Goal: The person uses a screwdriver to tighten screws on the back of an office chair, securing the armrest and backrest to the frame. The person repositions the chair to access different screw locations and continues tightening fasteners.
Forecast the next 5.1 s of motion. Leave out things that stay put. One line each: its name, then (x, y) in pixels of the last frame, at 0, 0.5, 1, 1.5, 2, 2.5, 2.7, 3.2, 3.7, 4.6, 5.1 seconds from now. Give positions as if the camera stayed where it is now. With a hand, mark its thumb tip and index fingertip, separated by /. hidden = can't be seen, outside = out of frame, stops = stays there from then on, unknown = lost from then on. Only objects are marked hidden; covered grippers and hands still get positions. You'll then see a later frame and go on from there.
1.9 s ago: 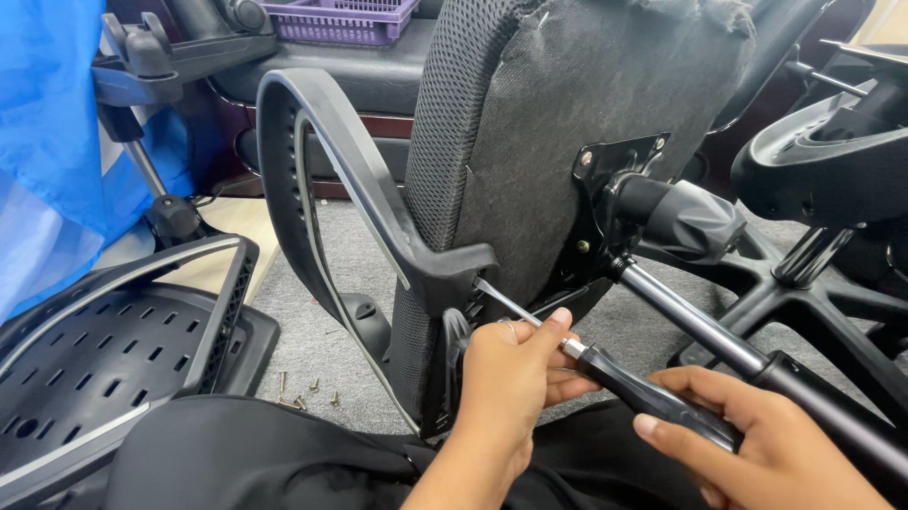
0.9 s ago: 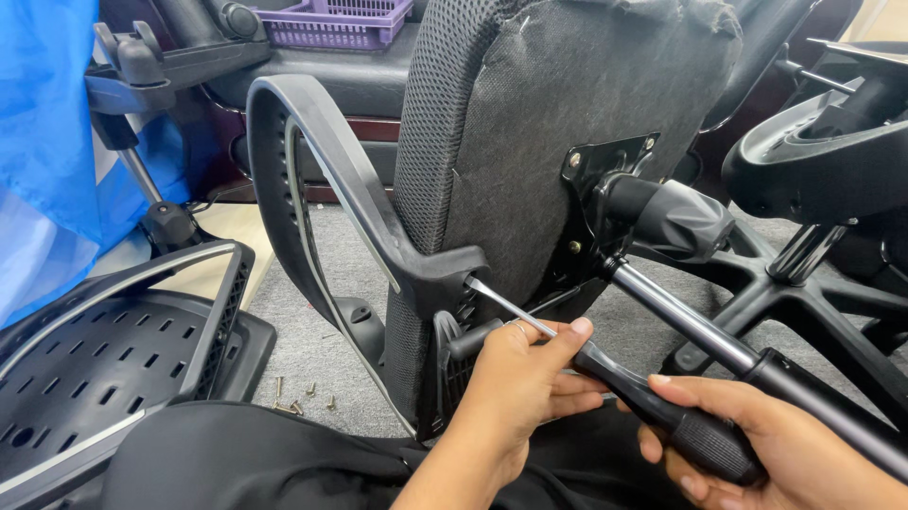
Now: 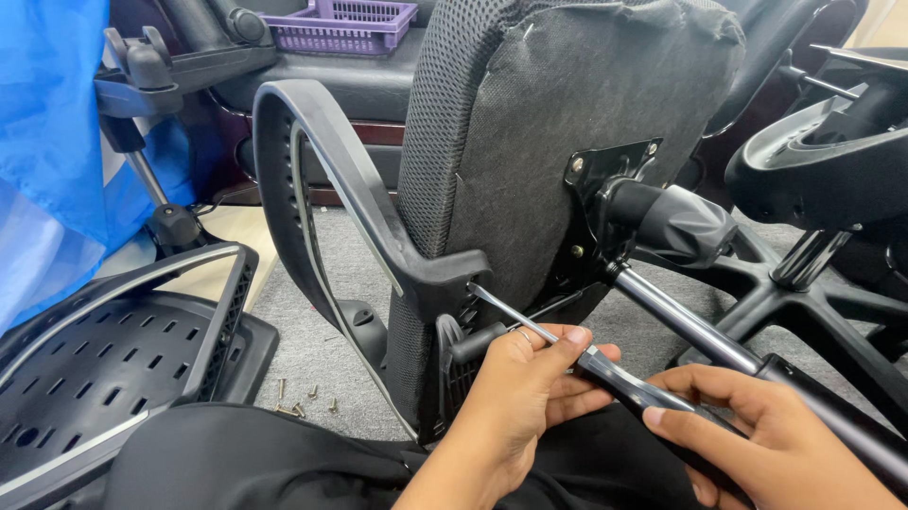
black-handled flathead screwdriver: (604, 373) (603, 373) (601, 376) (580, 391) (587, 382) (595, 377) (592, 373) (595, 366) (595, 365) (593, 380) (589, 382)
left hand: (580, 326)/(595, 341) (576, 327)/(591, 339) (560, 328)/(579, 338) (564, 345)/(576, 357) (568, 338)/(578, 352) (521, 304)/(549, 317) (514, 300)/(543, 315) (517, 297)/(544, 310) (514, 296)/(539, 309) (515, 305)/(542, 313) (517, 306)/(543, 319)
right hand: (650, 420)/(655, 404) (642, 417)/(649, 406) (662, 383)/(642, 442) (607, 456)/(617, 459) (617, 456)/(627, 434) (648, 388)/(628, 419) (633, 411)/(635, 405) (655, 375)/(647, 414) (636, 410)/(640, 386) (651, 392)/(641, 439) (621, 403)/(623, 414)

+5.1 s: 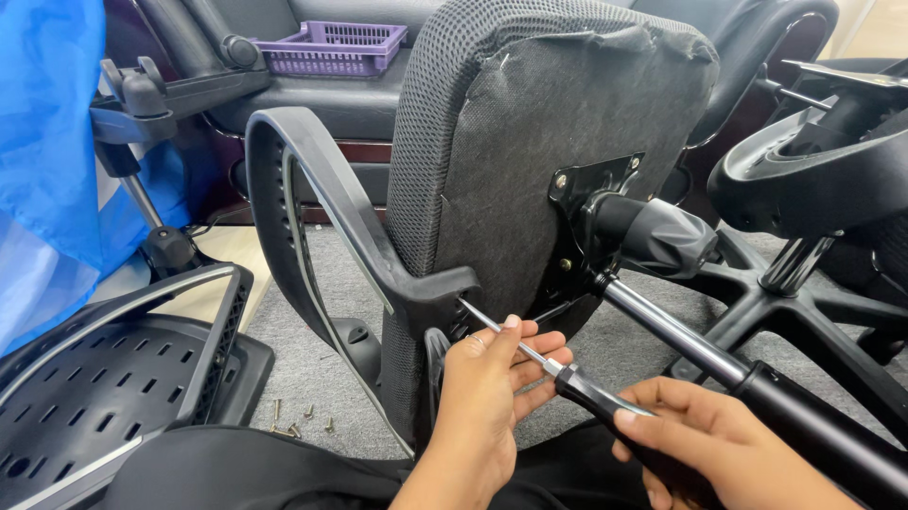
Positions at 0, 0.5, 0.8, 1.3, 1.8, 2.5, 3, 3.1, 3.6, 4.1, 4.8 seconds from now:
black-handled flathead screwdriver: (582, 391) (583, 389) (591, 384) (638, 355) (631, 364) (709, 205) (707, 200) (704, 201) (726, 201) (737, 234) (762, 222)
left hand: (510, 317)/(536, 329) (510, 315)/(534, 322) (517, 314)/(537, 324) (535, 282)/(546, 323) (495, 113)/(423, 23) (503, 107)/(440, 29) (536, 66)/outside (549, 51)/outside (541, 44)/outside (539, 47)/(459, 1) (536, 41)/(467, 38)
right hand: (613, 412)/(616, 422) (620, 434)/(627, 413) (639, 387)/(632, 433) (698, 364)/(687, 407) (689, 377)/(690, 413) (703, 265)/(725, 254) (684, 235)/(718, 246) (680, 232)/(718, 243) (688, 224)/(685, 228) (714, 203)/(655, 236) (721, 209)/(675, 220)

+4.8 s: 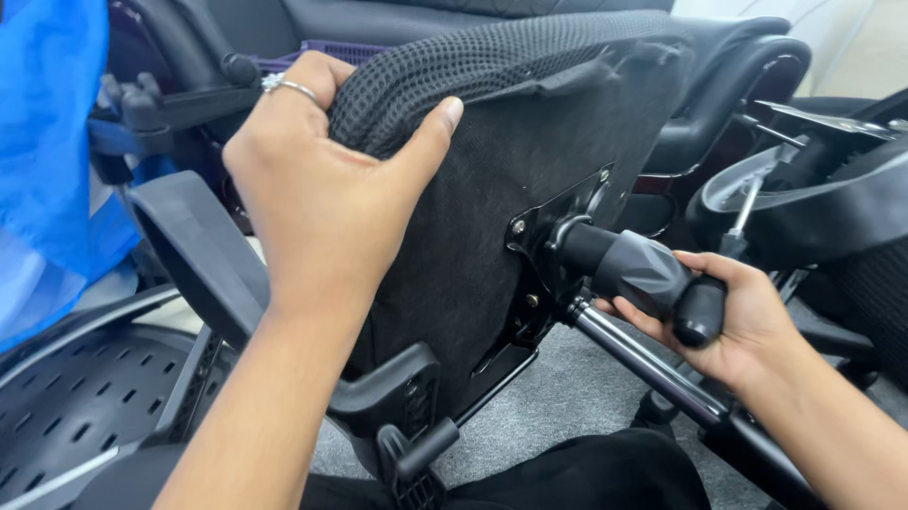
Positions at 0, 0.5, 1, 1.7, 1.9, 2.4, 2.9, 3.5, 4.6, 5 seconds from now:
black-handled flathead screwdriver: (721, 269) (696, 275) (681, 350) (657, 353) (675, 356) (684, 354) (673, 363) (620, 270) (644, 285) (633, 293)
black mesh office chair with armrest: (490, 258) (457, 278) (475, 260) (447, 260) (459, 256) (471, 249) (457, 265) (460, 274) (481, 264) (475, 274)
left hand: (452, 103)/(379, 99) (346, 232)/(242, 235) (348, 284)/(221, 206) (302, 379)/(330, 373) (314, 389)/(352, 380) (343, 405)/(377, 395) (415, 453)/(405, 439) (340, 351)/(251, 242) (349, 402)/(275, 360) (339, 456)/(258, 406)
right hand: (680, 254)/(638, 260) (670, 279)/(635, 292) (644, 287)/(591, 325) (611, 321)/(602, 332) (625, 318)/(617, 333) (641, 296)/(628, 319) (626, 318)/(614, 323) (619, 329)/(613, 339) (626, 306)/(624, 317) (615, 319)/(613, 327)

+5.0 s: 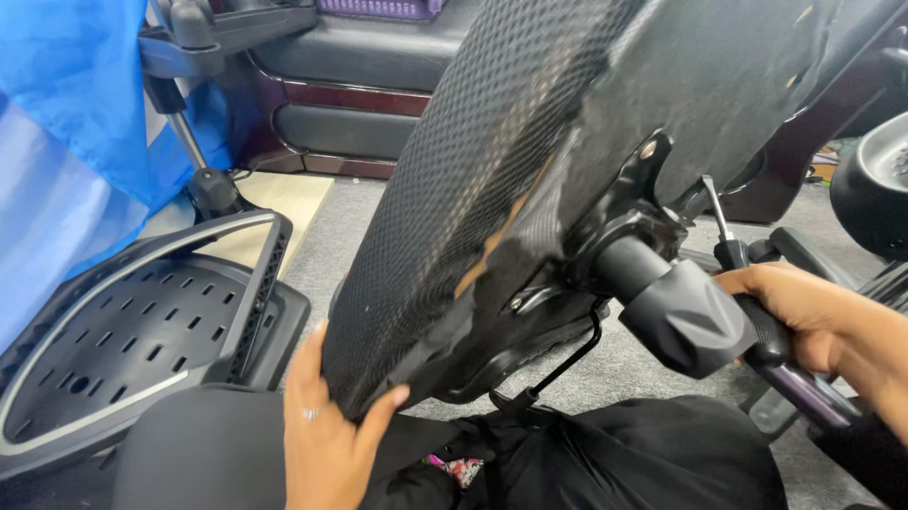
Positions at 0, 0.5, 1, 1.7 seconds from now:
black mesh office chair with armrest: (546, 227) (538, 239) (527, 237) (524, 237)
left hand: (393, 402)/(315, 345) (439, 465)/(434, 431) (460, 465)/(470, 439) (488, 484)/(486, 489)
right hand: (705, 289)/(698, 298) (695, 315)/(677, 312) (688, 306)/(673, 305) (682, 305)/(671, 304)

